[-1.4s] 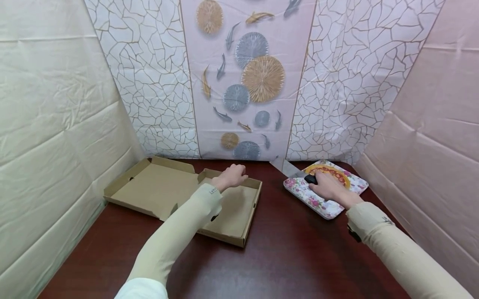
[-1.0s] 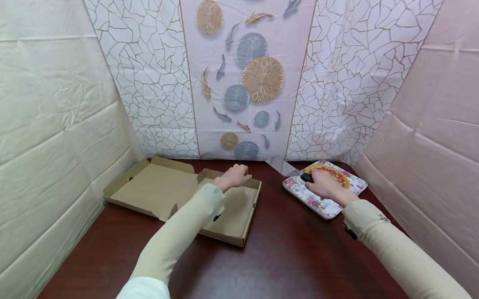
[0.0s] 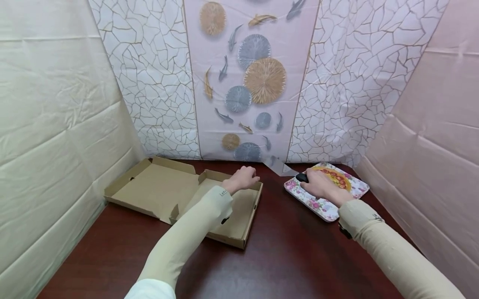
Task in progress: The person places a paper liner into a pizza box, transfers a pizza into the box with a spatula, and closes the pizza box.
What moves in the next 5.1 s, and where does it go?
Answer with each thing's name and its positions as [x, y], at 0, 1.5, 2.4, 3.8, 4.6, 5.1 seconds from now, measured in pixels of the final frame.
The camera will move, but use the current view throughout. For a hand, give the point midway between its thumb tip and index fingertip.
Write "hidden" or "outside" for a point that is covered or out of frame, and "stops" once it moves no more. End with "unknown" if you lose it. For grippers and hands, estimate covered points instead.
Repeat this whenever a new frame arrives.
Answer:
metal spatula with black handle: [290, 173] [286, 172] [281, 169] [287, 174] [301, 173] [307, 174]
left hand: [260, 180] [272, 178] [282, 171] [286, 176] [286, 186] [296, 187]
right hand: [307, 181] [302, 180] [297, 178] [296, 181] [311, 182] [317, 184]

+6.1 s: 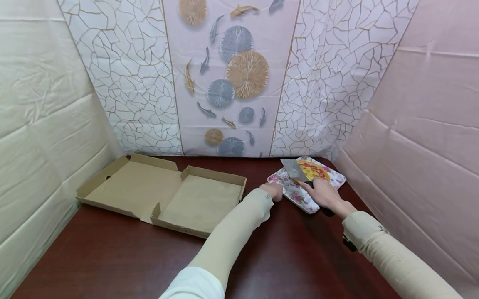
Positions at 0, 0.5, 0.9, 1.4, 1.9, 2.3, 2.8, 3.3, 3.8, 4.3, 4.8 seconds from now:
metal spatula with black handle: [302, 178] [305, 181] [307, 184] [310, 190] [310, 192] [312, 195] [314, 198] [318, 201] stops
small round pizza: [311, 173] [309, 173] [305, 175] stops
left hand: [282, 195] [278, 198] [274, 201] [275, 203] [274, 203] [272, 202] [274, 203] [275, 204] [279, 204] [284, 202] [284, 203]
right hand: [311, 188] [314, 191] [318, 195] [322, 199] [324, 201] [327, 204] [327, 206] [332, 210] stops

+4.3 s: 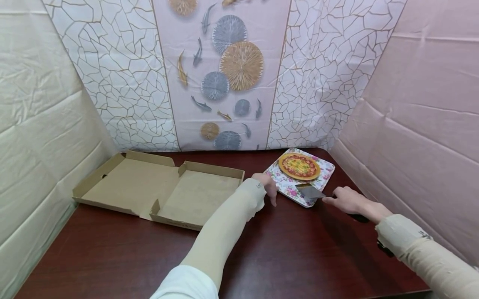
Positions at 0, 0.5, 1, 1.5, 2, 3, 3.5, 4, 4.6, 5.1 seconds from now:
metal spatula with black handle: [318, 195] [317, 193] [315, 191] [314, 190] [312, 189] [311, 186] [309, 184] stops
right hand: [333, 202] [331, 201] [326, 199] [320, 195] [320, 195] [317, 193] [315, 192] [313, 189] stops

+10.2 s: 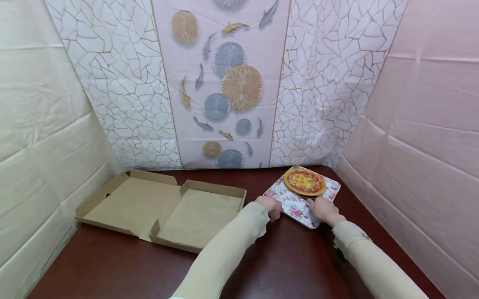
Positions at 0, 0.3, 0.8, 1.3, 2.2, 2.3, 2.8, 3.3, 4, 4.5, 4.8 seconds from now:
small round pizza: [305, 182] [304, 181] [303, 182] [302, 181] [298, 179] [298, 179] [295, 177] [294, 176] stops
left hand: [282, 214] [281, 214] [282, 212] [282, 212] [284, 212] [284, 212] [285, 209] [273, 198] [242, 186] [212, 191] [201, 194]

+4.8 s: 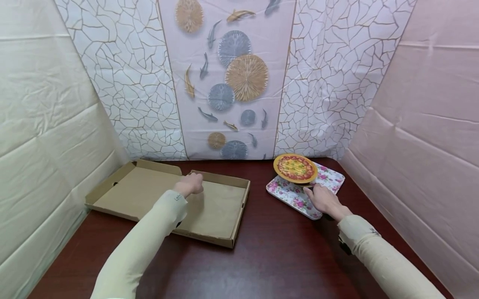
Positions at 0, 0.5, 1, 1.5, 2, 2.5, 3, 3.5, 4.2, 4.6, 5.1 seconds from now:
metal spatula with black handle: [308, 186] [309, 186] [309, 185] [305, 184] [303, 182] [301, 182] [298, 180] [294, 180] [287, 179] [284, 179] [281, 179]
small round pizza: [296, 169] [297, 169] [296, 167] [292, 166] [289, 165] [286, 164] [283, 164] [278, 163] [271, 163] [268, 161] [264, 162]
left hand: [205, 185] [191, 189] [184, 197] [178, 196] [172, 201] [170, 203] [171, 204] stops
right hand: [313, 192] [314, 193] [314, 193] [311, 192] [309, 190] [306, 188] [304, 189] [300, 188] [294, 187] [291, 185] [288, 186]

